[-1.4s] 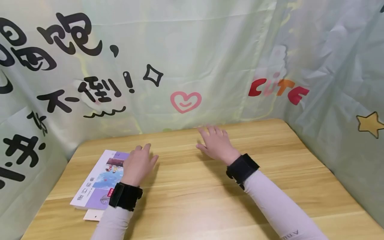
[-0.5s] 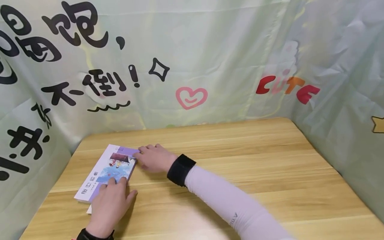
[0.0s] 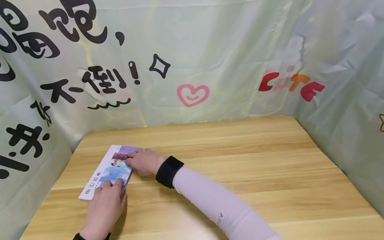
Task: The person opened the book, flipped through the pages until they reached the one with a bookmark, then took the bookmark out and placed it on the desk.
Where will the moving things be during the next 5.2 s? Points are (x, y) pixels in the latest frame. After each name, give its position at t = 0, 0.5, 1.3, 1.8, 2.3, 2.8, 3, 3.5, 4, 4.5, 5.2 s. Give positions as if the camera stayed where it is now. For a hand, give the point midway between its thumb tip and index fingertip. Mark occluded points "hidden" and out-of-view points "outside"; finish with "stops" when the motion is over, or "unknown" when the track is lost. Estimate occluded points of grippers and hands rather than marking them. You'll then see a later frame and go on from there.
purple and white paperback book: (112, 171) (114, 171) (130, 164) (144, 160) (161, 159) (177, 162) (183, 164) (189, 167) (187, 168) (190, 170) (202, 172)
left hand: (126, 191) (125, 191) (136, 180) (147, 175) (161, 174) (171, 174) (175, 174) (178, 175) (178, 175) (178, 173) (191, 180)
right hand: (131, 165) (133, 166) (154, 165) (168, 164) (185, 166) (201, 176) (202, 180) (202, 186) (209, 170) (217, 174) (221, 183)

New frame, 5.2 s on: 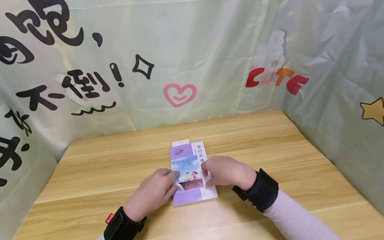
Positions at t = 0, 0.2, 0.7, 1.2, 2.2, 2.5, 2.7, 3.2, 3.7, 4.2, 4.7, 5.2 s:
purple and white paperback book: (191, 173) (194, 174) (199, 173) (201, 173) (202, 174) (200, 174) (198, 175) (191, 173) (184, 172) stops
left hand: (182, 181) (184, 182) (190, 186) (192, 186) (188, 173) (180, 161) (176, 157) (172, 158) (172, 162) (170, 167) (170, 178) (169, 188)
right hand: (211, 182) (214, 178) (221, 169) (222, 168) (208, 158) (197, 165) (192, 169) (185, 178) (182, 185) (182, 191) (182, 197) (183, 199)

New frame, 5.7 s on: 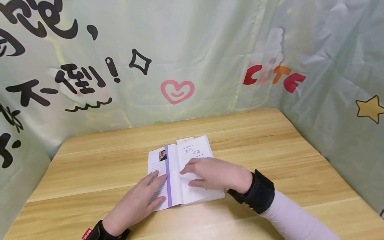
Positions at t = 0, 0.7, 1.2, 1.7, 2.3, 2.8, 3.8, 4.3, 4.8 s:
right hand: (188, 181) (216, 156) (217, 157) (217, 157) (214, 154) (214, 158) (221, 155) (211, 153) (197, 157)

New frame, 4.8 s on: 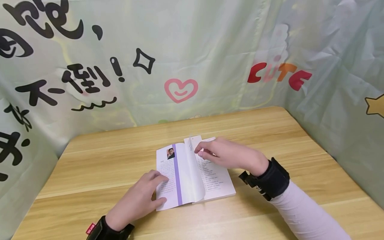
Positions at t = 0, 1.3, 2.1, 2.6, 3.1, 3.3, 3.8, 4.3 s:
left hand: (170, 192) (161, 180) (156, 167) (168, 181) (171, 187) stops
right hand: (201, 156) (189, 170) (188, 178) (187, 182) (188, 184) (189, 185) (190, 183) (197, 173)

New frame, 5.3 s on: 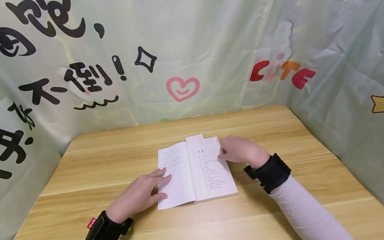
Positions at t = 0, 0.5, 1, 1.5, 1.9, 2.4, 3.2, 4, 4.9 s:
right hand: (224, 160) (228, 158) (226, 159) (224, 152) (224, 152) (225, 150) (211, 154) (199, 168) (196, 173)

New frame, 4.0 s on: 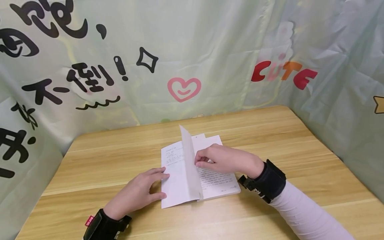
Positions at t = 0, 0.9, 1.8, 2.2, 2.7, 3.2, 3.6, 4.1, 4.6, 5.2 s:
left hand: (170, 188) (170, 188) (166, 183) (162, 180) (161, 176) (169, 180) (173, 186) unknown
right hand: (200, 168) (197, 174) (193, 179) (193, 181) (192, 183) (191, 186) (191, 186) (191, 186) (192, 185) (204, 170)

